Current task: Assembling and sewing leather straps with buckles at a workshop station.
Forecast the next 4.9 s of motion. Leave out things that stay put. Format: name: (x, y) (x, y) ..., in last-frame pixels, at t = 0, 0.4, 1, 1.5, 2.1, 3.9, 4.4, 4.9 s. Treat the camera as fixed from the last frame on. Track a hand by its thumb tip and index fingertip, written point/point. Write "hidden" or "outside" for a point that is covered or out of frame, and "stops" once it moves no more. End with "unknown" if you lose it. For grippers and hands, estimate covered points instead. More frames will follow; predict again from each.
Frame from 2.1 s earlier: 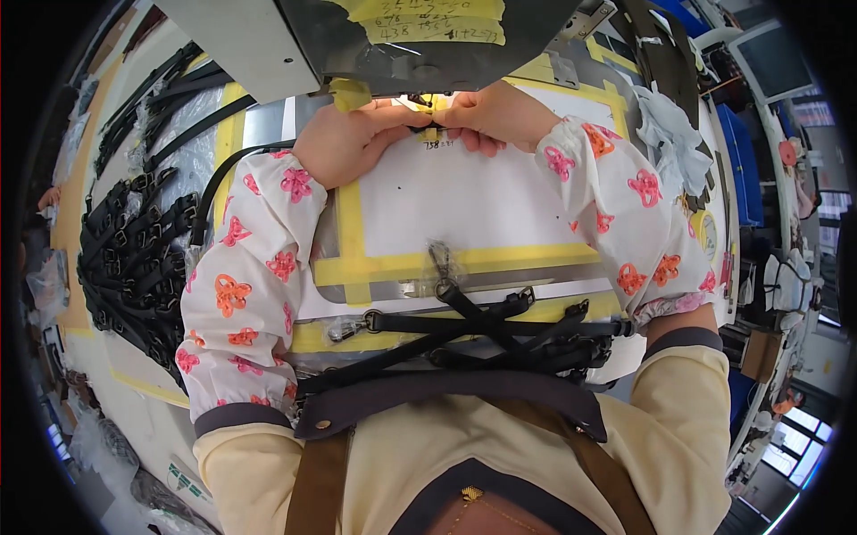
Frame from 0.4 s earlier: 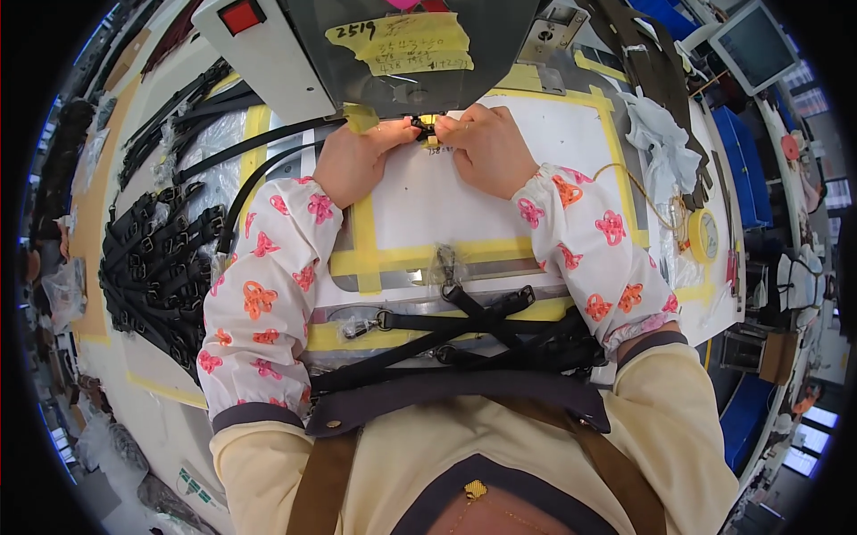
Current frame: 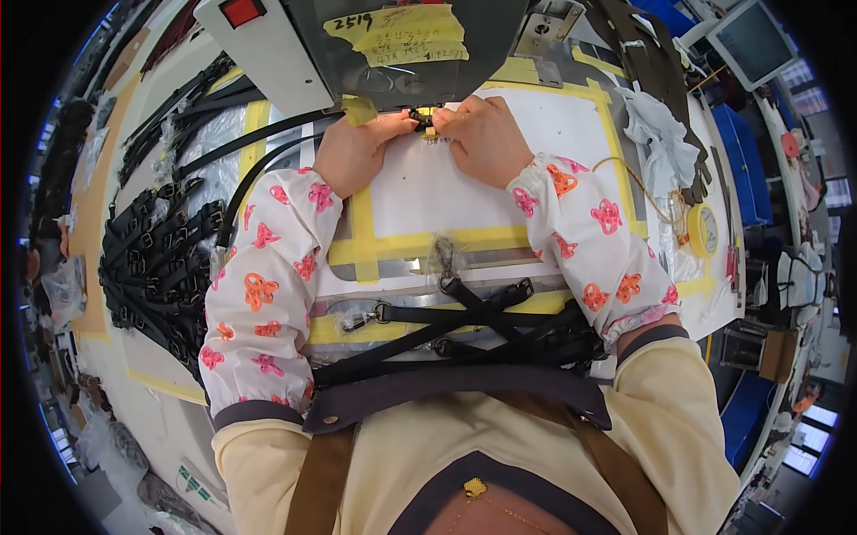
black leather strap with buckle: (277, 151) (277, 152) (274, 154) (267, 159) (264, 167) (259, 159) (313, 129) (258, 145)
black leather strap with buckle: (250, 138) (250, 138) (250, 138) (250, 138) (250, 138) (250, 138) (273, 133) (284, 131)
left hand: (386, 134)/(410, 122) (387, 136)/(411, 122) (392, 140)/(413, 128) (392, 139)/(413, 128) (403, 139)/(423, 124) (392, 152)/(415, 135) (221, 142)/(222, 134) (183, 165)/(198, 128)
right hand: (459, 137)/(441, 127) (458, 139)/(443, 128) (460, 145)/(446, 133) (454, 140)/(446, 132) (466, 134)/(449, 124) (462, 149)/(457, 139) (446, 138)/(441, 132) (360, 161)/(349, 149)

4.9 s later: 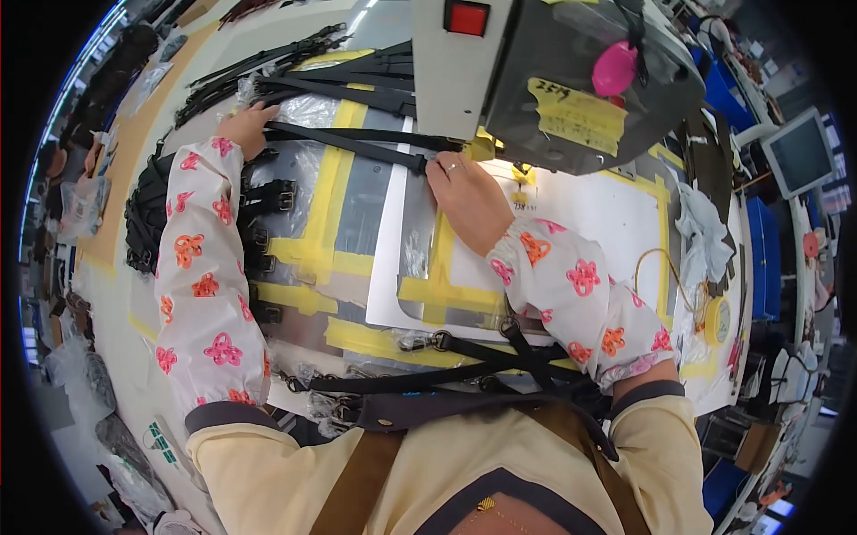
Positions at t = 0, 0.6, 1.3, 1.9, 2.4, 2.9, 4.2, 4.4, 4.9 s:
black leather strap with buckle: (341, 142) (343, 153) (343, 153) (343, 153) (343, 153) (343, 153) (365, 152) (338, 147) (338, 147)
small bundle of black buckled straps: (348, 80) (374, 82) (318, 62) (248, 143) (250, 165) (171, 65) hidden hidden hidden
thread snips on a cord: hidden hidden (681, 352) (464, 237) (404, 173) (376, 216) (488, 253) (704, 295) (675, 347)
loose bunch of black straps with clasps: (489, 370) (489, 370) (489, 370) (489, 370) (489, 370) (489, 370) (489, 370) (489, 370) (515, 404)
left hand: (249, 133)/(273, 101) (355, 111)/(357, 48) (289, 72)/(306, 50) (202, 113)/(205, 91) (207, 128)/(203, 116) (133, 67)/(135, 44) (334, 180)/(358, 152) (339, 313)/(367, 262) (410, 409)/(433, 371)
right hand: (441, 191)/(433, 176) (602, 273)/(600, 249) (682, 362)/(688, 354) (469, 252)/(472, 211) (413, 188)/(420, 159) (390, 230)/(388, 204) (498, 252)/(492, 218) (686, 288)/(697, 267) (600, 394)/(636, 349)

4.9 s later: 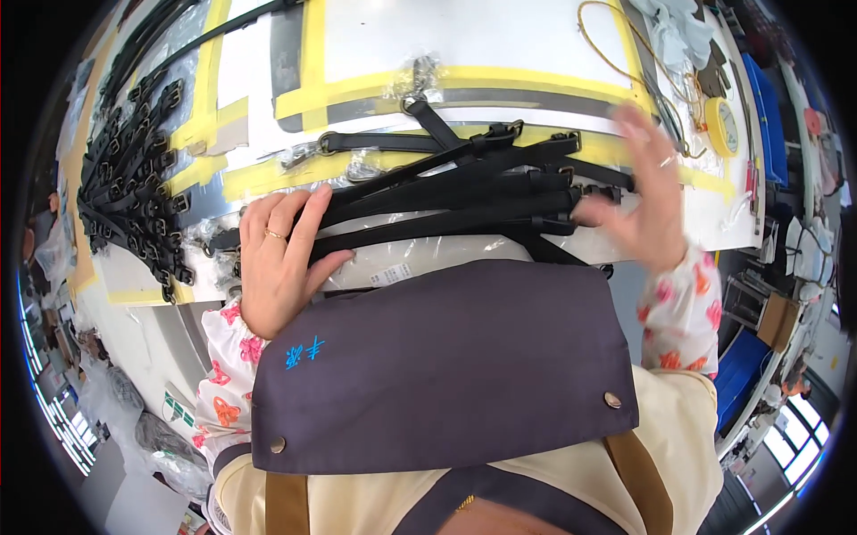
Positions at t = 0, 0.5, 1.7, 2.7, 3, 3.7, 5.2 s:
loose bunch of black straps with clasps: (442, 201) (478, 183) (491, 159) (478, 110) (502, 110) (613, 172) (613, 172)
large pile of black buckled straps: (130, 181) (130, 181) (130, 181) (130, 181) (130, 181) (141, 179) (42, 244)
left hand: (335, 251)/(329, 185) (370, 228)/(424, 167) (455, 189)/(498, 110) (254, 273)/(236, 262) (181, 305)/(173, 293) (112, 262)/(121, 245) (38, 259)/(41, 232)
right hand: (589, 197)/(617, 118) (593, 219)/(577, 165) (600, 124)/(589, 89) (565, 195)/(523, 162) (425, 195)/(341, 148) (102, 147)/(114, 110) unknown

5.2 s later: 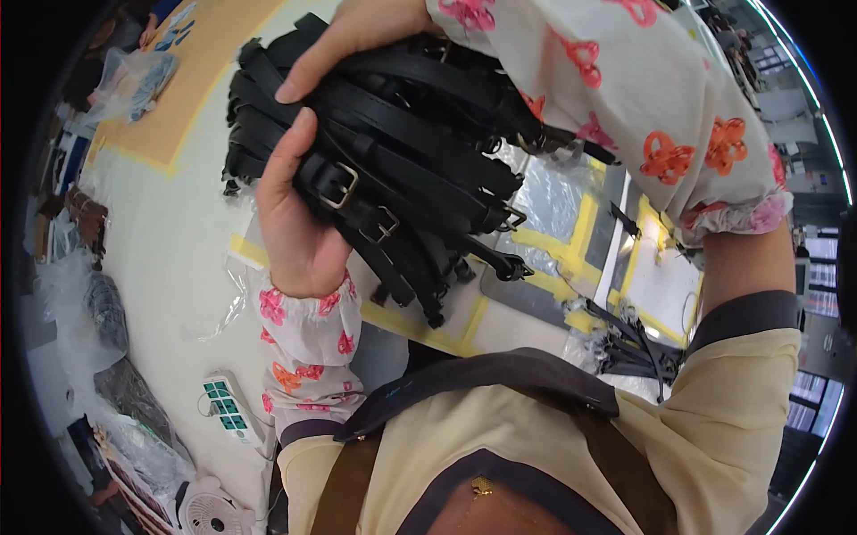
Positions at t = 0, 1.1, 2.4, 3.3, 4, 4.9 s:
large pile of black buckled straps: (388, 147) (715, 359) (650, 329) (649, 336) (654, 339) (641, 337)
left hand: (292, 124)/(326, 95) (739, 395)/(763, 364) (683, 341)/(689, 319) (653, 318)/(651, 281) (651, 334)/(657, 301) (640, 286)/(636, 282)
right hand: (285, 107)/(326, 108) (694, 363)/(685, 334) (672, 339)/(664, 297) (706, 365)/(724, 319) (652, 372)/(675, 349) (687, 303)/(693, 283)

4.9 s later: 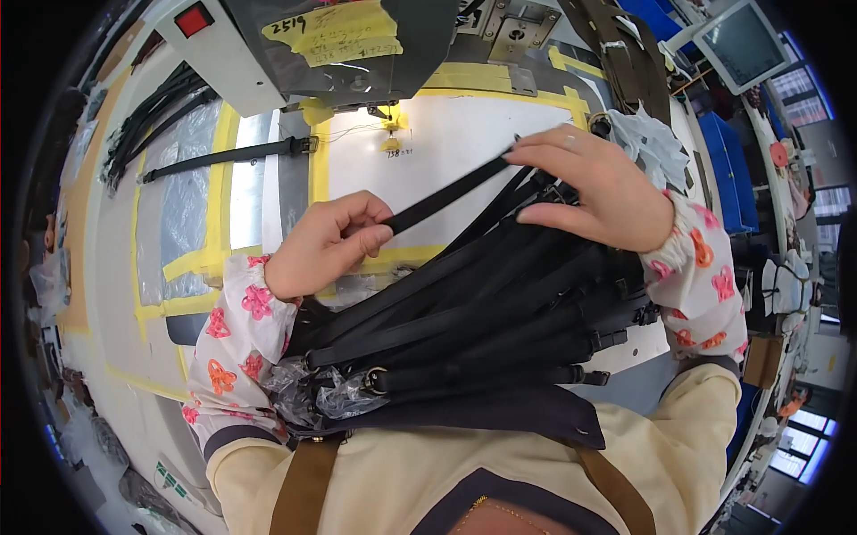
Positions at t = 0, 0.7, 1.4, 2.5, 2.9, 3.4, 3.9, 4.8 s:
black leather strap with buckle: (428, 206) (324, 210) (305, 221) (295, 215) (288, 172) (288, 159) (284, 169) (276, 151)
left hand: (385, 235)/(386, 228) (306, 159)/(313, 136) (399, 158)/(390, 175) (401, 186)/(392, 179) (403, 149)/(403, 134) (387, 141)/(404, 125) (378, 142)/(405, 130) (373, 140)/(393, 124)
right hand: (534, 210)/(526, 161) (419, 184)/(420, 153) (424, 184)/(415, 154) (412, 198)/(418, 185) (417, 138)/(434, 145) (418, 118)/(438, 132) (439, 137)/(441, 126) (440, 140)/(437, 132)

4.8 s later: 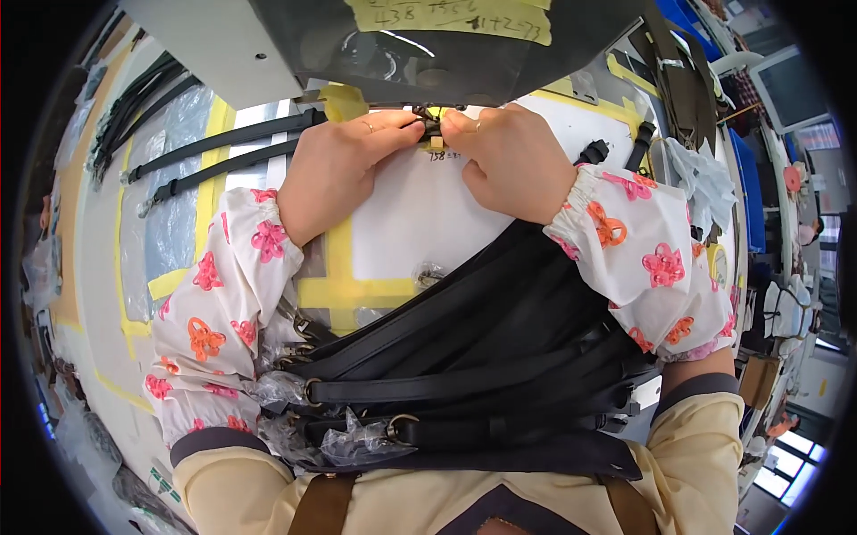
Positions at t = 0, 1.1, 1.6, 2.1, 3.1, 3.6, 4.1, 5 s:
black leather strap with buckle: (272, 152) (267, 135) (264, 143) (262, 146) (260, 139) (267, 138) (266, 140) (269, 151)
left hand: (391, 144)/(417, 125) (412, 144)/(433, 129) (376, 143)/(406, 128) (384, 145)/(409, 129) (391, 140)/(421, 123) (387, 139)/(417, 123) (390, 144)/(414, 127) (396, 153)/(416, 134)
right hand: (472, 148)/(467, 138) (499, 155)/(468, 125) (485, 160)/(456, 130) (475, 162)/(465, 139) (483, 156)/(464, 130) (493, 162)/(462, 126) (492, 164)/(462, 128) (486, 162)/(463, 136)

